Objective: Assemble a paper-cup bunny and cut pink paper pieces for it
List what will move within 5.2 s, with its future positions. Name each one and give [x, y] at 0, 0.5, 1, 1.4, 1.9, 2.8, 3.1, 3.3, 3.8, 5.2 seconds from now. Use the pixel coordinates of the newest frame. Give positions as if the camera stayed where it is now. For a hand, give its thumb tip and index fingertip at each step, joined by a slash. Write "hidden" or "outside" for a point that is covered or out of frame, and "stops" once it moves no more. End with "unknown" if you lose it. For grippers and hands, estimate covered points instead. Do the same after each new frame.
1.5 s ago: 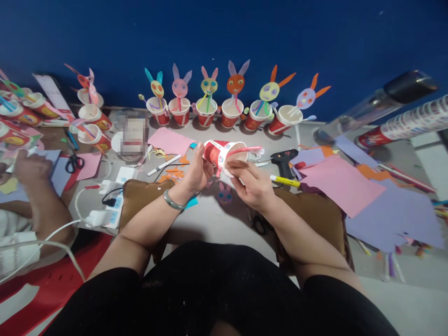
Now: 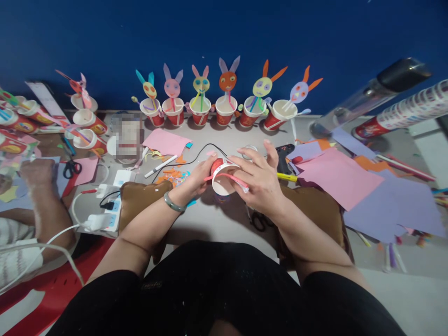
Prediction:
red paper cup with pink straws: [223, 177] [220, 175] [222, 177] [222, 172] [237, 164] [233, 147] [244, 159] [233, 148] [234, 145] [239, 154]
left hand: [219, 150]/[220, 163] [216, 150]/[218, 165] [216, 152]/[218, 164] [215, 156]/[216, 162] [226, 162]/[231, 163] [221, 161]/[228, 166] [229, 171]/[231, 175] [227, 165]/[228, 167] [226, 163]/[228, 162] unknown
right hand: [231, 175]/[226, 177] [228, 176]/[220, 177] [225, 177]/[219, 178] [226, 174]/[222, 172] [237, 166]/[245, 170] [242, 166]/[250, 134] [222, 183]/[222, 154] [217, 180]/[219, 163] [221, 164]/[221, 164] [230, 173]/[230, 173]

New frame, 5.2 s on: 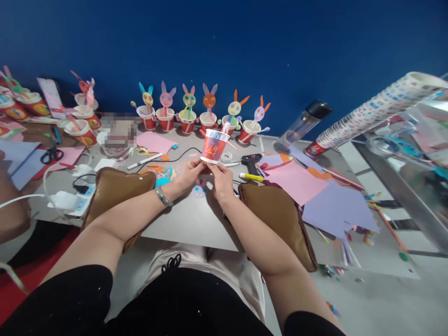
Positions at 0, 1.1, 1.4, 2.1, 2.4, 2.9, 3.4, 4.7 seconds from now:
red paper cup with pink straws: [214, 147] [204, 149] [201, 152] [198, 155] [194, 157] [196, 158] [194, 160] [196, 168]
right hand: [206, 160]/[207, 164] [208, 162]/[208, 165] [206, 163]/[207, 168] [204, 166]/[204, 170] [200, 169]/[201, 172] [201, 168]/[203, 172] [197, 170]/[202, 176] [210, 162]/[213, 159]

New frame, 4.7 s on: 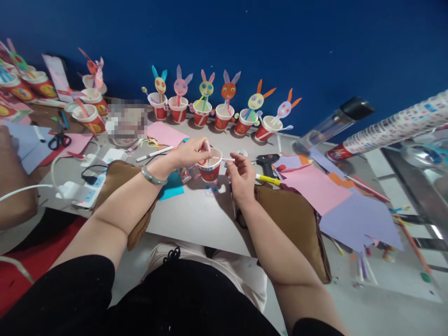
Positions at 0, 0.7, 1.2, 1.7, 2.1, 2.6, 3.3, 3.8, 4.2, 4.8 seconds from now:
red paper cup with pink straws: [210, 166] [209, 173] [208, 173] [207, 177] [206, 178] [204, 180] [205, 178] [203, 179] [203, 180] [205, 177]
left hand: [210, 154]/[206, 152] [211, 161]/[208, 159] [212, 161]/[208, 159] [211, 170]/[209, 168] [212, 170]/[203, 171] [205, 173]/[202, 173] [212, 170]/[207, 171] [209, 172]/[205, 171] [212, 178]/[208, 173] [212, 166]/[211, 165]
right hand: [227, 162]/[230, 157] [224, 160]/[225, 167] [219, 164]/[220, 168] [220, 163]/[220, 167] [218, 164]/[219, 168] [215, 167]/[218, 163] [214, 169]/[218, 163] [207, 176]/[212, 171] [205, 176]/[213, 173] [212, 169]/[217, 168]

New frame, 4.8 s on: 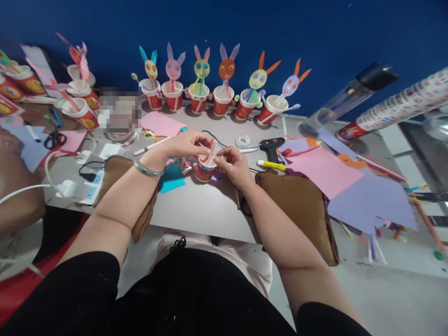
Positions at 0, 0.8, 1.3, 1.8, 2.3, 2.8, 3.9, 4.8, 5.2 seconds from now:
red paper cup with pink straws: [205, 167] [209, 161] [217, 155] [217, 155] [211, 160] [212, 161] [221, 152] stops
left hand: [212, 154]/[211, 154] [218, 142]/[215, 141] [211, 149]/[211, 148] [210, 142]/[210, 139] [221, 148]/[222, 145] [221, 147]/[218, 148] [226, 154]/[223, 133] [224, 136]/[225, 143] [225, 140]/[231, 142]
right hand: [211, 158]/[218, 156] [221, 157]/[221, 156] [228, 153]/[229, 149] [228, 154]/[228, 150] [218, 158]/[222, 158] [217, 155]/[223, 160] [238, 140]/[234, 149] [236, 145]/[240, 144] [245, 137]/[241, 148]

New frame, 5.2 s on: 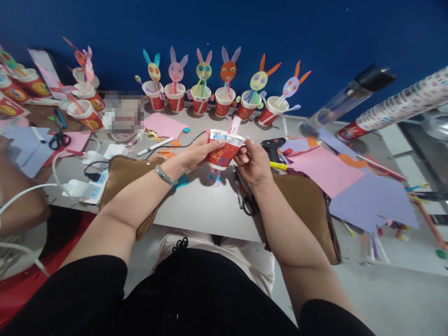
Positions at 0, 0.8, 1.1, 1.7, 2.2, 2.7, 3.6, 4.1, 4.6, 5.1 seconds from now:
red paper cup with pink straws: [224, 149] [223, 144] [225, 145] [221, 153] [221, 157] [221, 157] [227, 152] [216, 158] stops
left hand: [228, 140]/[234, 142] [231, 148]/[228, 133] [230, 154]/[229, 133] [227, 141]/[226, 134] [223, 139]/[218, 138] [224, 137]/[216, 136] [223, 133]/[225, 133] [224, 141]/[218, 145] [222, 144]/[218, 144] [217, 147]/[221, 141]
right hand: [248, 137]/[243, 148] [239, 145]/[239, 141] [215, 161]/[224, 144] [214, 166]/[218, 145] [212, 168]/[216, 150] [211, 169]/[216, 147] [215, 162]/[221, 137] [210, 172]/[212, 149] stops

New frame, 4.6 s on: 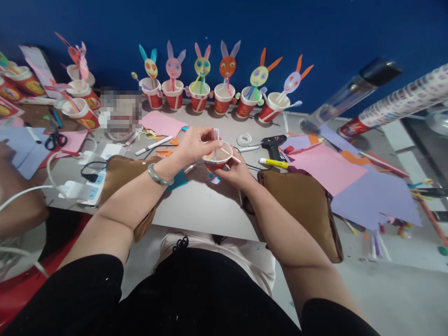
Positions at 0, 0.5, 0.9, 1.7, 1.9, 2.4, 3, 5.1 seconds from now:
red paper cup with pink straws: [217, 157] [217, 157] [217, 157] [217, 158] [216, 159] [214, 160] [213, 160] [223, 150]
left hand: [222, 143]/[218, 143] [217, 146]/[221, 140] [220, 144]/[221, 142] [221, 145]/[226, 139] [219, 148]/[226, 144] [219, 147]/[218, 146] [211, 149]/[213, 143] unknown
right hand: [209, 170]/[212, 145] [208, 170]/[211, 146] [208, 171]/[211, 144] [208, 172]/[211, 142] [208, 174]/[211, 141] [207, 174]/[208, 143] [206, 174]/[210, 143] [213, 161]/[218, 140]

